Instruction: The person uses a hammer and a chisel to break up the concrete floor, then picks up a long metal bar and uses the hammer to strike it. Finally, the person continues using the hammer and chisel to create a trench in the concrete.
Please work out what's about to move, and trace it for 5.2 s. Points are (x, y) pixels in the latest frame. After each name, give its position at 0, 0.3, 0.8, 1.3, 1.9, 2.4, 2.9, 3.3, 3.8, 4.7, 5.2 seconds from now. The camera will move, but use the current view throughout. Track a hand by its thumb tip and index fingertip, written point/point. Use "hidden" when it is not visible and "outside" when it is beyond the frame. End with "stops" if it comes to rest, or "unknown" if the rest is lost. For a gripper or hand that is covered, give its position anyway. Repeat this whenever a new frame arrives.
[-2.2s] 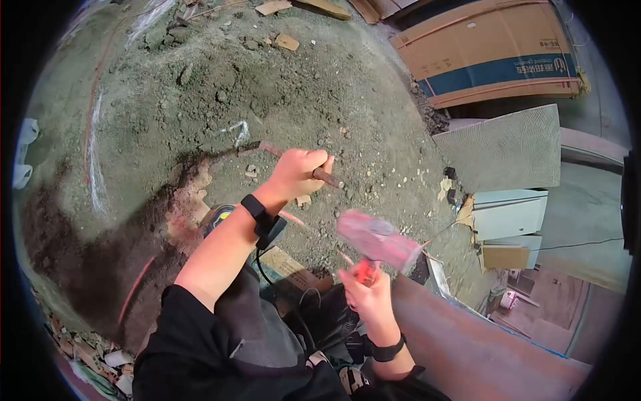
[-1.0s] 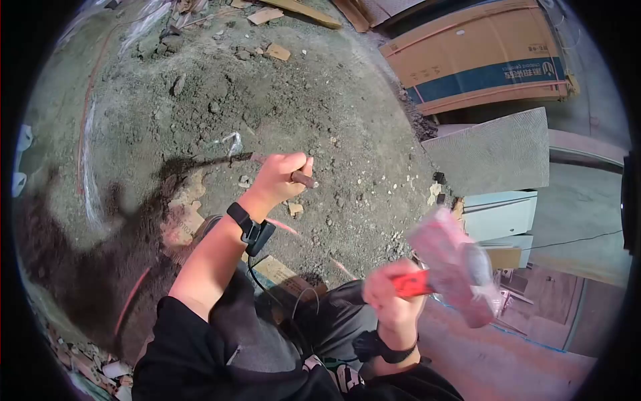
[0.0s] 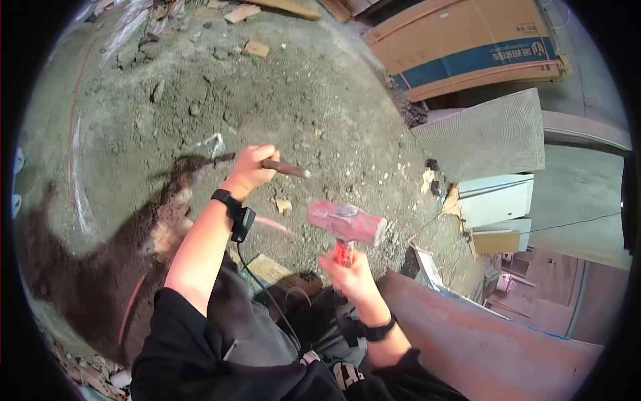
red-handled sledge hammer: (344, 253) (447, 267) (368, 260) (336, 291) (370, 295) (379, 299) (378, 305) (377, 306) (372, 309) (378, 304) (396, 315)
long rusty steel chisel: (267, 163) (273, 172) (278, 215) (305, 255) (313, 230) (328, 256) (314, 253) (326, 244) (329, 244) (336, 253) (342, 251)
left hand: (272, 169)/(269, 166) (280, 167)/(271, 170) (282, 215)/(278, 210) (310, 248)/(306, 246) (314, 231)/(312, 227) (335, 263)/(332, 258) (314, 252)/(317, 250) (326, 243)/(328, 241) (334, 243)/(330, 240) (344, 254)/(338, 251) (348, 249)/(341, 246)
right hand: (323, 260)/(330, 261) (421, 265)/(418, 273) (351, 263)/(355, 266) (336, 269)/(342, 277) (371, 280)/(374, 283) (380, 287)/(382, 288) (379, 295)/(381, 295) (389, 304)/(375, 300) (373, 305)/(370, 304) (382, 307)/(375, 298) (389, 317)/(389, 311)

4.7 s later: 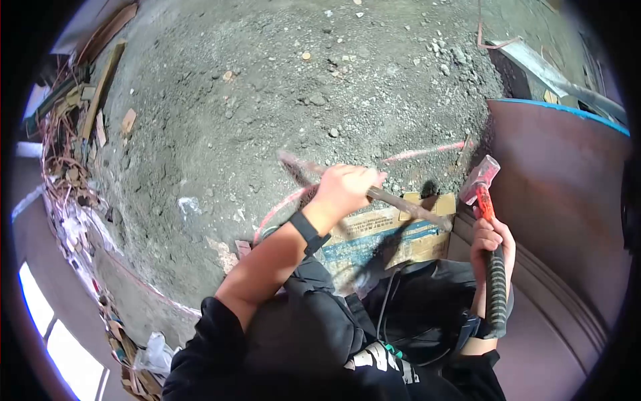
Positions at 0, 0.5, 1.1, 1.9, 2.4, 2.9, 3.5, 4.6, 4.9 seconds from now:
red-handled sledge hammer: (488, 216) (521, 237) (450, 234) (516, 241) (449, 239) (475, 240) (418, 239) (429, 235) (430, 227)
long rusty steel chisel: (367, 189) (378, 170) (368, 151) (350, 157) (343, 156) (340, 160) (333, 150) (319, 150) (298, 123)
left hand: (382, 178)/(366, 185) (388, 157)/(371, 166) (376, 142)/(367, 147) (356, 143)/(344, 152) (349, 143)/(338, 151) (344, 147)/(335, 154) (334, 145)/(334, 144) (319, 139)/(313, 142) (299, 121)/(295, 119)
right hand: (497, 218)/(479, 207) (504, 257)/(509, 227) (433, 265)/(437, 251) (470, 246)/(476, 248) (421, 256)/(428, 255) (434, 260)/(440, 258) (405, 270)/(409, 259) (397, 253)/(404, 252) (404, 259)/(415, 256)

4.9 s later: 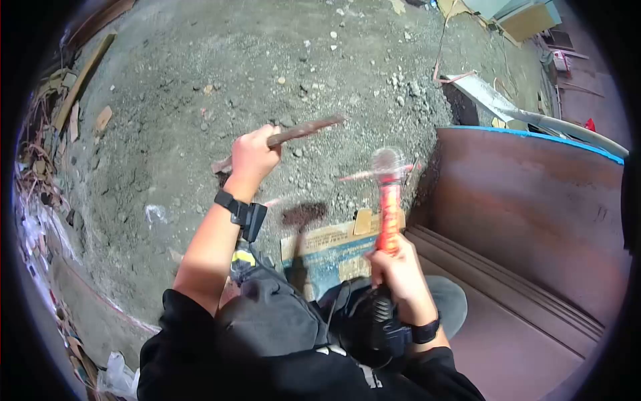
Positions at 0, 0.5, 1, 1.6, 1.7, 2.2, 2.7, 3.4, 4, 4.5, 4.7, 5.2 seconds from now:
red-handled sledge hammer: (389, 226) (373, 217) (418, 223) (438, 226) (437, 221) (382, 213) (371, 169) (403, 162) (406, 159) (403, 161) (406, 163) (424, 183)
long rusty steel chisel: (275, 139) (290, 162) (298, 168) (290, 170) (289, 168) (285, 172) (288, 181) (176, 171) (216, 186) (303, 220) (301, 221) (314, 191)
left hand: (277, 138)/(274, 136) (289, 162)/(290, 156) (293, 171)/(296, 162) (294, 172)/(291, 168) (293, 170)/(292, 166) (295, 174)/(291, 169) (293, 178)/(288, 177) (149, 141)/(156, 168) (214, 175)/(211, 194) (349, 243)/(330, 242) (338, 257)/(335, 249) (337, 191)/(328, 190)
right hand: (369, 253)/(378, 250) (355, 238)/(363, 235) (399, 234)/(406, 234) (424, 239)/(428, 238) (425, 225)/(434, 229) (376, 224)/(376, 223) (392, 168)/(382, 160) (440, 182)/(430, 173) (450, 171)/(445, 160) (454, 171)/(447, 157) (454, 174)/(447, 161) (447, 199)/(443, 192)

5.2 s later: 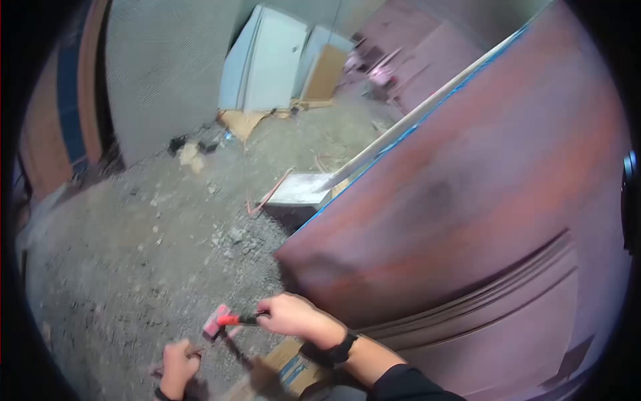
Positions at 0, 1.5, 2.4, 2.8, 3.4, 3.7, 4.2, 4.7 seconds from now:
red-handled sledge hammer: (238, 320) (242, 333) (266, 321) (304, 326) (350, 331) (353, 335) (336, 374) (365, 354)
long rusty steel chisel: (180, 359) (131, 364) (224, 380) (246, 368) (234, 364) (251, 357) (257, 345) (253, 340)
left hand: (197, 353)/(189, 355) (115, 350)/(120, 363) (258, 395)/(243, 396) (276, 383)/(261, 385) (259, 366)/(242, 372) (280, 361)/(265, 366) (279, 344)/(267, 346) (274, 337)/(262, 342)
right hand: (263, 320)/(265, 313) (255, 355)/(259, 343) (256, 327)/(260, 323) (295, 326)/(299, 325) (349, 327)/(348, 330) (352, 327)/(354, 339) (324, 384)/(313, 359) (344, 364)/(340, 341)

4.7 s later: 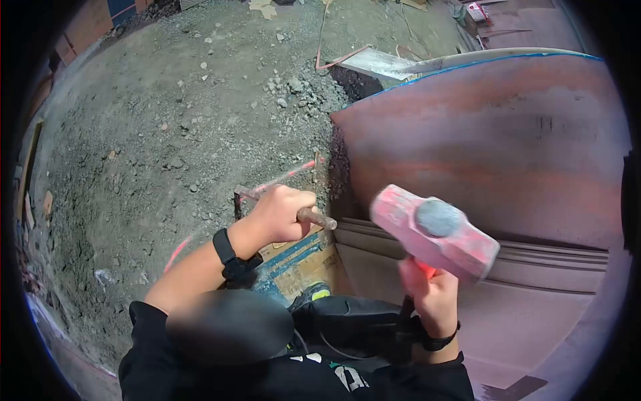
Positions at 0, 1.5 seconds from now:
left hand: (312, 211)/(297, 213) (313, 226)/(311, 218)
right hand: (396, 271)/(402, 239) (395, 271)/(405, 275)

